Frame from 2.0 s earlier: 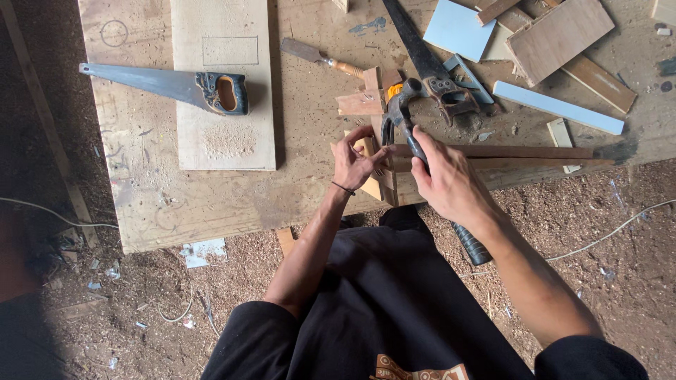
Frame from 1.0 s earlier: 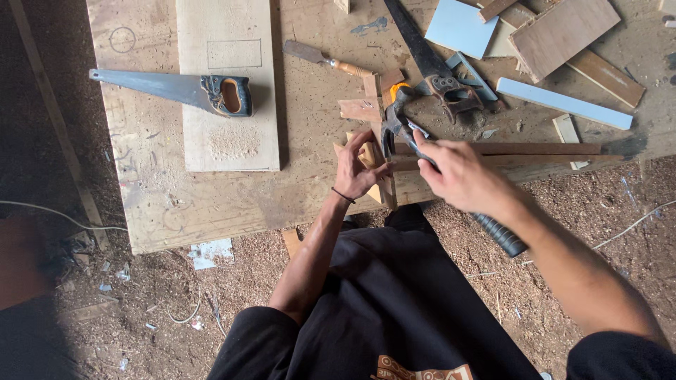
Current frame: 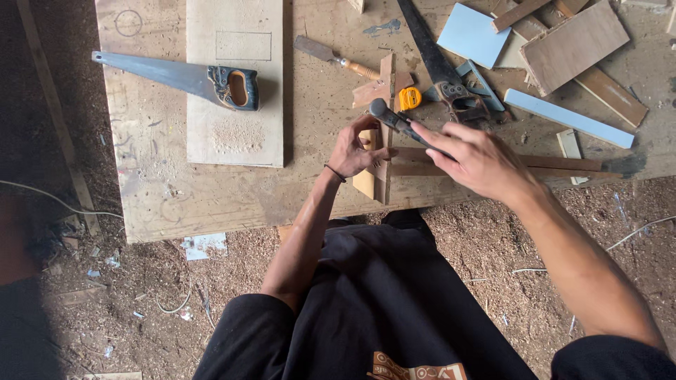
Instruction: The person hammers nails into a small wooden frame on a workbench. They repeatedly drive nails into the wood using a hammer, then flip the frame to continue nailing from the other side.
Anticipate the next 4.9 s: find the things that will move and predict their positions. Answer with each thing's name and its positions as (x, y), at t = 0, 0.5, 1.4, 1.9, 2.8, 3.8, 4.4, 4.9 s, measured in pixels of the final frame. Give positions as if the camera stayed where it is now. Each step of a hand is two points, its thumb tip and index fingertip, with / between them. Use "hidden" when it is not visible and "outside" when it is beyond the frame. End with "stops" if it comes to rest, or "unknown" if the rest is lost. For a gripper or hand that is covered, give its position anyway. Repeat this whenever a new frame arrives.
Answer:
claw hammer with black grip: (449, 151) (437, 117) (425, 96) (433, 100) (458, 123) (401, 76) (413, 86) (457, 108)
small wooden frame with plywood panel: (378, 135) (368, 128) (362, 120) (362, 127) (328, 115) (351, 119) (353, 122) (313, 113)
left hand: (394, 154)/(387, 119) (378, 141)/(375, 111) (370, 129)/(368, 107) (369, 137)/(369, 114) (342, 126)/(336, 105) (363, 115)/(352, 89) (365, 123)/(357, 93) (332, 123)/(303, 87)
right hand: (433, 158)/(415, 129) (425, 133)/(398, 105) (407, 116)/(381, 91) (411, 119)/(379, 98) (437, 130)/(419, 112) (376, 90)/(361, 75) (388, 99)/(369, 83) (429, 114)/(415, 94)

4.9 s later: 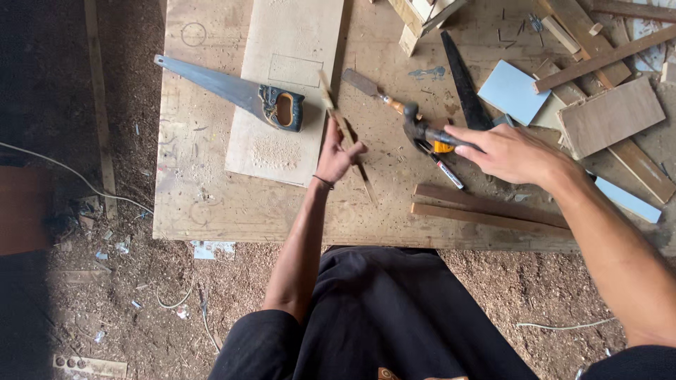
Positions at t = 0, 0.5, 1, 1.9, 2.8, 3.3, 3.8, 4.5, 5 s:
claw hammer with black grip: (488, 151) (450, 149) (447, 169) (442, 180) (440, 173) (438, 161) (450, 159) (442, 165) (441, 179)
small wooden frame with plywood panel: (346, 135) (379, 136) (391, 139) (390, 148) (382, 141) (385, 139) (384, 136) (385, 140) (371, 140)
left hand: (363, 147)/(340, 109) (385, 141)/(377, 115) (409, 147)/(398, 113) (408, 157)/(400, 119) (395, 142)/(389, 113) (402, 141)/(397, 115) (399, 140)/(394, 115) (398, 146)/(392, 117) (371, 130)/(376, 119)
right hand: (461, 153)/(448, 131) (435, 149)/(436, 148) (430, 161)/(435, 142) (436, 172)/(442, 160) (421, 164)/(431, 143) (422, 152)/(428, 132) (432, 153)/(438, 137) (429, 160)/(433, 141) (425, 176)/(434, 159)

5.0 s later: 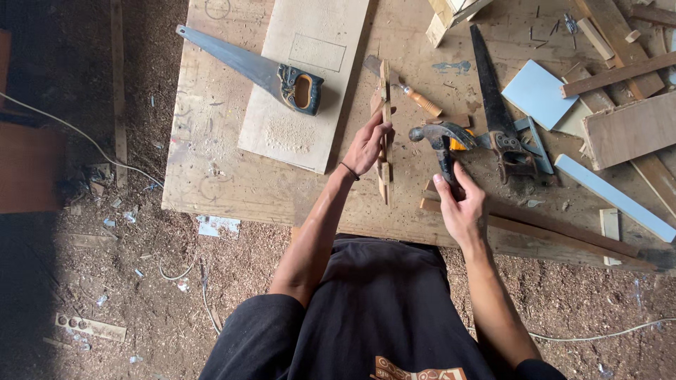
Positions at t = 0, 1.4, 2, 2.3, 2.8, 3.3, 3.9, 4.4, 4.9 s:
claw hammer with black grip: (452, 182) (436, 178) (449, 175) (453, 179) (437, 189) (421, 183) (396, 170) (380, 168) (380, 168)
small wooden frame with plywood panel: (384, 134) (390, 139) (393, 138) (396, 139) (335, 144) (316, 154) (321, 168) (322, 170) (344, 162)
left hand: (385, 124)/(392, 113) (405, 148)/(399, 113) (409, 147)/(403, 115) (411, 148)/(393, 116) (329, 150)/(317, 120) (290, 155)/(285, 149) (288, 173)/(282, 163) (286, 171)/(282, 160) (311, 154)/(306, 138)
right hand: (437, 178)/(448, 161) (426, 169)/(429, 158) (440, 165)/(452, 147) (441, 170)/(449, 155) (426, 178)/(432, 167) (411, 174)/(415, 165) (390, 157)/(395, 151) (395, 146)/(387, 148) (381, 147)/(383, 143)

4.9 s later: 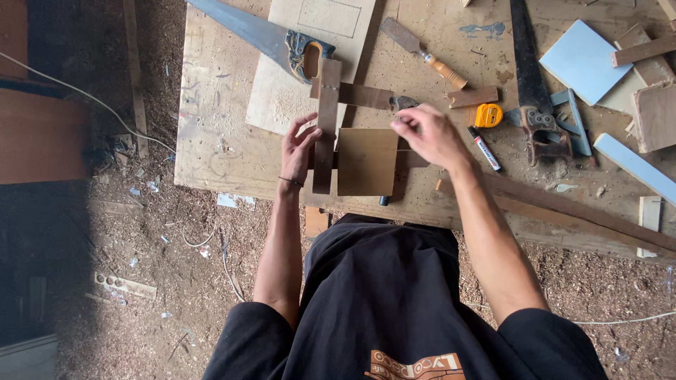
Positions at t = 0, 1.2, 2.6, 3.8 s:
small wooden frame with plywood panel: (356, 140) (366, 158) (366, 157) (343, 151)
left hand: (319, 132)/(315, 113) (358, 148)/(336, 128) (353, 133)/(336, 118) (321, 132)/(314, 131)
right hand: (397, 125)/(400, 119) (389, 136)/(391, 109) (405, 135)/(406, 118) (383, 125)/(382, 117)

